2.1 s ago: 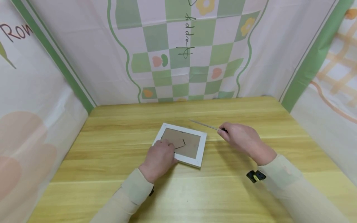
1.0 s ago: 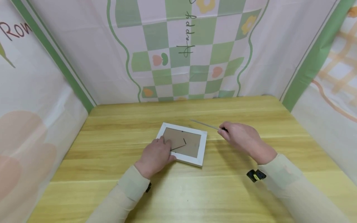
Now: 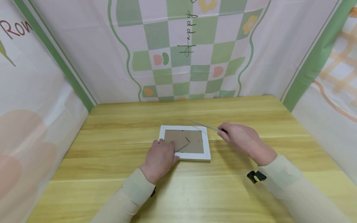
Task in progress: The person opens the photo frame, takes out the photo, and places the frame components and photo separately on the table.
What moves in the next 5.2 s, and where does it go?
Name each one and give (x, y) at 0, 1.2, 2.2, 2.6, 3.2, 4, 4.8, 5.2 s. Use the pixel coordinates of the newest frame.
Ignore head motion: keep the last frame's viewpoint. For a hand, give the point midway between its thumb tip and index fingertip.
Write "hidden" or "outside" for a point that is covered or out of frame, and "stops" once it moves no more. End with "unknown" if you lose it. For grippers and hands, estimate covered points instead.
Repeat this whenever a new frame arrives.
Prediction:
black and yellow screwdriver: (219, 130) (217, 132) (212, 138) (212, 138) (211, 139) (210, 132) (211, 133) (210, 138)
right hand: (226, 132) (223, 133) (220, 140) (220, 141) (219, 142) (217, 134) (219, 135) (219, 140)

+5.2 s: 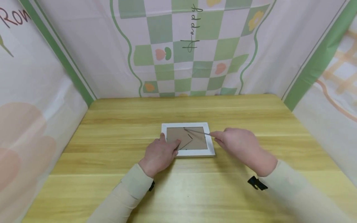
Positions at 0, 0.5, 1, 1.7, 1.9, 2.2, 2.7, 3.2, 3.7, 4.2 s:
black and yellow screwdriver: (212, 135) (211, 136) (212, 131) (214, 130) (214, 133) (213, 134) (213, 136) (212, 137) (212, 132) (212, 123)
right hand: (221, 138) (220, 139) (220, 132) (223, 132) (222, 135) (222, 137) (222, 139) (220, 139) (221, 134) (220, 124)

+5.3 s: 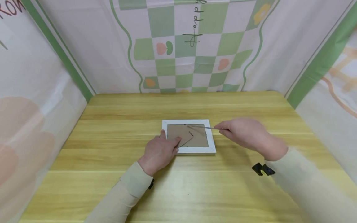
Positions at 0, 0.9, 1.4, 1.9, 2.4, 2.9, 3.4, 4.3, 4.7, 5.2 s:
black and yellow screwdriver: (216, 128) (214, 132) (213, 131) (214, 124) (213, 117) (214, 113) (214, 112) (214, 121) (214, 120) (213, 113)
right hand: (226, 130) (223, 134) (221, 134) (222, 126) (220, 118) (220, 113) (220, 111) (223, 123) (221, 122) (221, 114)

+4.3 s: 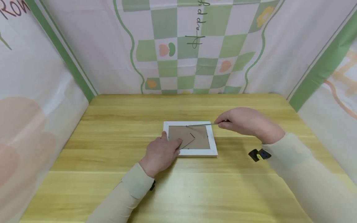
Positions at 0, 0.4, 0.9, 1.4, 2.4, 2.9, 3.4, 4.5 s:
black and yellow screwdriver: (216, 123) (215, 122) (215, 115) (216, 113) (228, 112) (230, 117) (235, 120) (238, 122)
right hand: (224, 126) (223, 125) (223, 116) (223, 114) (237, 114) (242, 120) (250, 126) (254, 128)

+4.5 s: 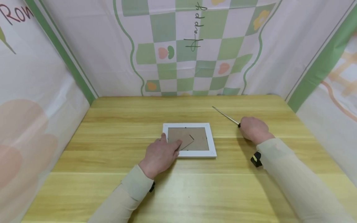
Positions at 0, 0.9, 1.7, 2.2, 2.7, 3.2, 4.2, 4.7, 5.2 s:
left hand: (187, 147) (187, 147) (184, 145) (184, 133) (182, 135) (182, 139) (180, 148) (181, 149) (182, 154)
right hand: (252, 129) (246, 125) (220, 148) (220, 148) (218, 146) (218, 141) (214, 132) (214, 130) (218, 135)

